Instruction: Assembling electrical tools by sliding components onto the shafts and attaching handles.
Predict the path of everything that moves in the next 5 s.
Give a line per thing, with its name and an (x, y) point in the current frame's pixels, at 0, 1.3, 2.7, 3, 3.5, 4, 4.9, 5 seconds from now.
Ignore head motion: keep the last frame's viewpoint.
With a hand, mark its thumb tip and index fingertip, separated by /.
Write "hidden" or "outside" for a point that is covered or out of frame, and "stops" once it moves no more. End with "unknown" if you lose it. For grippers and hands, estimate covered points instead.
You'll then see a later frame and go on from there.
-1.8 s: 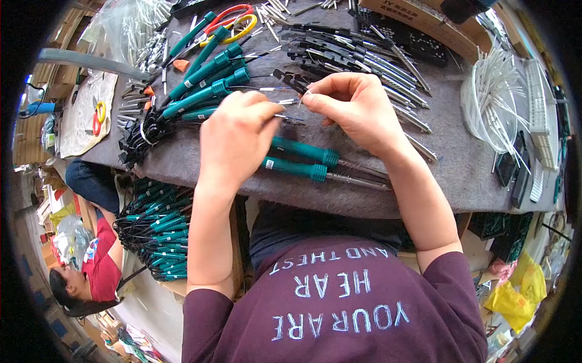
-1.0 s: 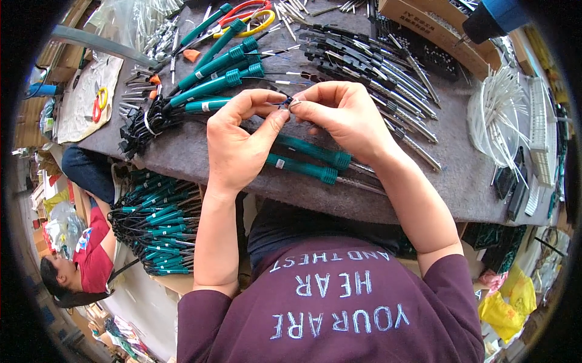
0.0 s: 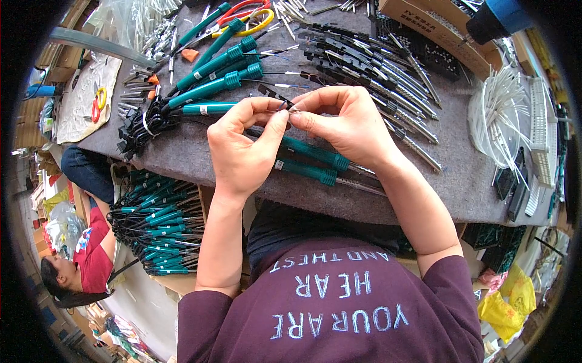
metal heating element with black holder: (282, 98) (285, 96) (315, 117) (284, 102) (321, 117) (323, 119) (288, 106) (288, 105)
left hand: (284, 113)/(281, 107) (287, 117)/(282, 106) (281, 107)/(283, 104) (283, 110)/(284, 110) (288, 109)/(288, 107) (289, 112)/(287, 111) (285, 121)/(286, 120) (289, 121)/(287, 120)
right hand: (291, 121)/(291, 111) (297, 117)/(296, 111) (293, 120)/(291, 114) (294, 117)/(297, 115) (301, 114)/(300, 104) (299, 116)/(302, 116) (301, 124)/(303, 120) (300, 124)/(302, 120)

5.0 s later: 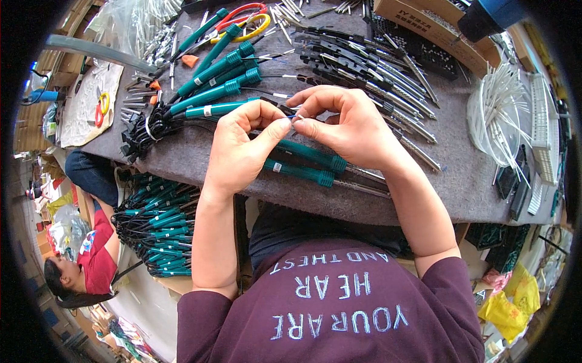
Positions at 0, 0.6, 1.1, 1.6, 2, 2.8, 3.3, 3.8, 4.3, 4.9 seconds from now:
metal heating element with black holder: (286, 109) (289, 110) (289, 108) (318, 115) (322, 117) (297, 116) (299, 119) (287, 113) (284, 111) (284, 108)
left hand: (287, 124)/(285, 123) (291, 126)/(287, 122) (287, 129)/(281, 125) (300, 132)/(295, 125) (305, 126)/(296, 128) (293, 130)/(285, 127) (292, 131)/(286, 129) (284, 128)/(281, 128) (287, 130)/(283, 130) (287, 127)/(282, 122)
right hand: (297, 127)/(300, 123) (303, 127)/(303, 120) (305, 125)/(304, 116) (318, 128)/(321, 123) (318, 126)/(321, 120) (310, 130)/(304, 124) (310, 127)/(300, 126) (301, 126)/(300, 127) (300, 128)/(298, 124) (301, 126)/(300, 122)

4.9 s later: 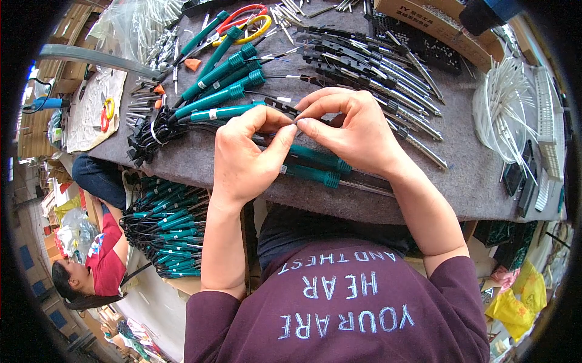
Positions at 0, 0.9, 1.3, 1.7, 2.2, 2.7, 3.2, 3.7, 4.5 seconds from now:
metal heating element with black holder: (287, 109) (294, 108) (289, 106) (313, 117) (318, 116) (324, 123) (323, 121) (323, 124) (320, 125)
left hand: (291, 128)/(286, 123) (291, 121)/(287, 117) (292, 122)/(288, 120) (287, 114)/(286, 118) (287, 111)/(283, 109) (290, 122)/(289, 122) (291, 118)/(290, 117) (287, 118)/(286, 122) (289, 114)/(285, 112)
right hand: (305, 126)/(305, 122) (306, 119)/(309, 117) (306, 118)/(308, 116) (309, 117)/(307, 106) (303, 121)/(308, 111) (307, 124)/(308, 115) (304, 123)/(308, 113) (313, 123)/(311, 113) (304, 124)/(304, 114)

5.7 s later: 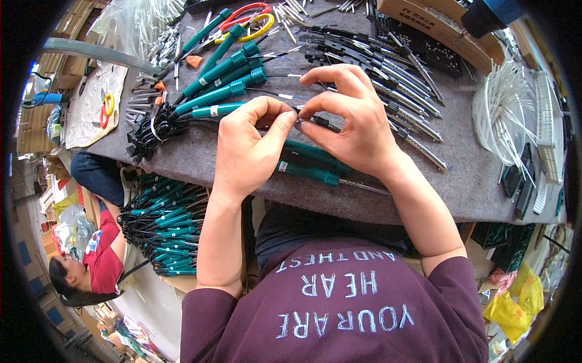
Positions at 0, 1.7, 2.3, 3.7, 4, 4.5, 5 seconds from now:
metal heating element with black holder: (324, 123) (316, 118) (316, 118) (298, 107) (300, 111) (324, 119) (301, 109)
left hand: (290, 116)/(287, 116) (289, 114)/(287, 114) (285, 116)/(289, 120) (293, 121)/(286, 121) (293, 123)/(288, 122) (302, 114)/(288, 121) (296, 120)/(291, 117)
right hand: (310, 124)/(312, 115) (302, 125)/(301, 115) (301, 125)/(300, 117) (307, 123)/(309, 119) (309, 123)/(310, 121) (308, 125)/(310, 123) (311, 119)/(312, 119)

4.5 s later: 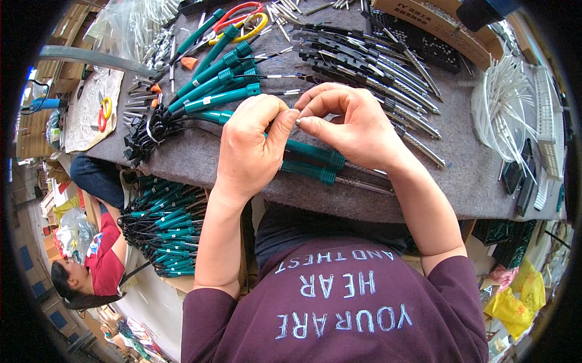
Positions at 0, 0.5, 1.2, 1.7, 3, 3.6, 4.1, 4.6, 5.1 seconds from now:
metal heating element with black holder: (318, 118) (295, 108) (299, 107) (307, 112) (308, 117) (310, 119) (301, 143) (294, 137) (300, 108)
green handle with black cord: (215, 117) (213, 117) (214, 116) (210, 116) (203, 116) (202, 117) hidden hidden hidden
left hand: (296, 113)/(282, 121) (290, 119)/(285, 116) (296, 113)/(288, 114) (291, 115)/(285, 114) (286, 118)/(282, 116) (287, 118)/(281, 110) (272, 134)/(272, 130) (265, 126)/(271, 126) (268, 115)/(263, 113)
right hand: (303, 124)/(304, 122) (305, 118)/(307, 117) (307, 115)/(307, 116) (307, 123)/(300, 116) (302, 128)/(303, 123) (302, 127)/(303, 122) (303, 148)/(301, 144) (296, 146)/(296, 140) (303, 114)/(309, 110)

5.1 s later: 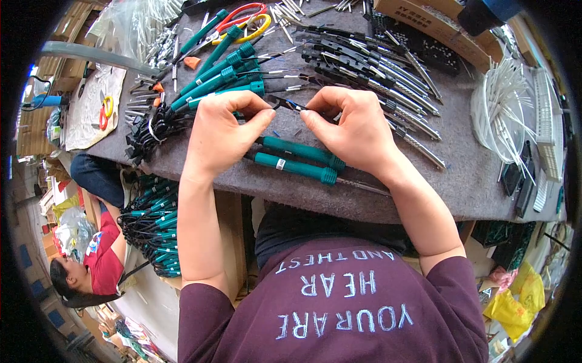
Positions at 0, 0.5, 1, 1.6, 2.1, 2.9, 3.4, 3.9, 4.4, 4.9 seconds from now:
metal heating element with black holder: (302, 109) (300, 125) (301, 120) (307, 121) (355, 126) (370, 153) stops
green handle with black cord: hidden (202, 117) (214, 116) (228, 116) (285, 123) (306, 138) stops
metal heating element with black holder: (413, 142) (413, 142) (413, 142) (413, 142) (413, 142) (413, 142) (398, 136) (350, 116) (328, 113) (329, 115)
left hand: (270, 116)/(265, 114) (273, 121)/(265, 126) (263, 121)/(263, 107) (231, 127)/(240, 104) (290, 133)/(292, 114) (321, 140)/(318, 128) (361, 123)/(379, 103) (305, 107)/(310, 96) (280, 111)/(280, 104) (278, 110)/(277, 104)
right hand: (305, 115)/(311, 112) (306, 131)/(310, 127) (308, 126)/(313, 126) (312, 126)/(319, 129) (349, 138)/(346, 122) (374, 108)/(373, 92) (399, 147)/(406, 132) (349, 122)/(350, 105) (324, 118)/(322, 102) (323, 122)/(322, 107)

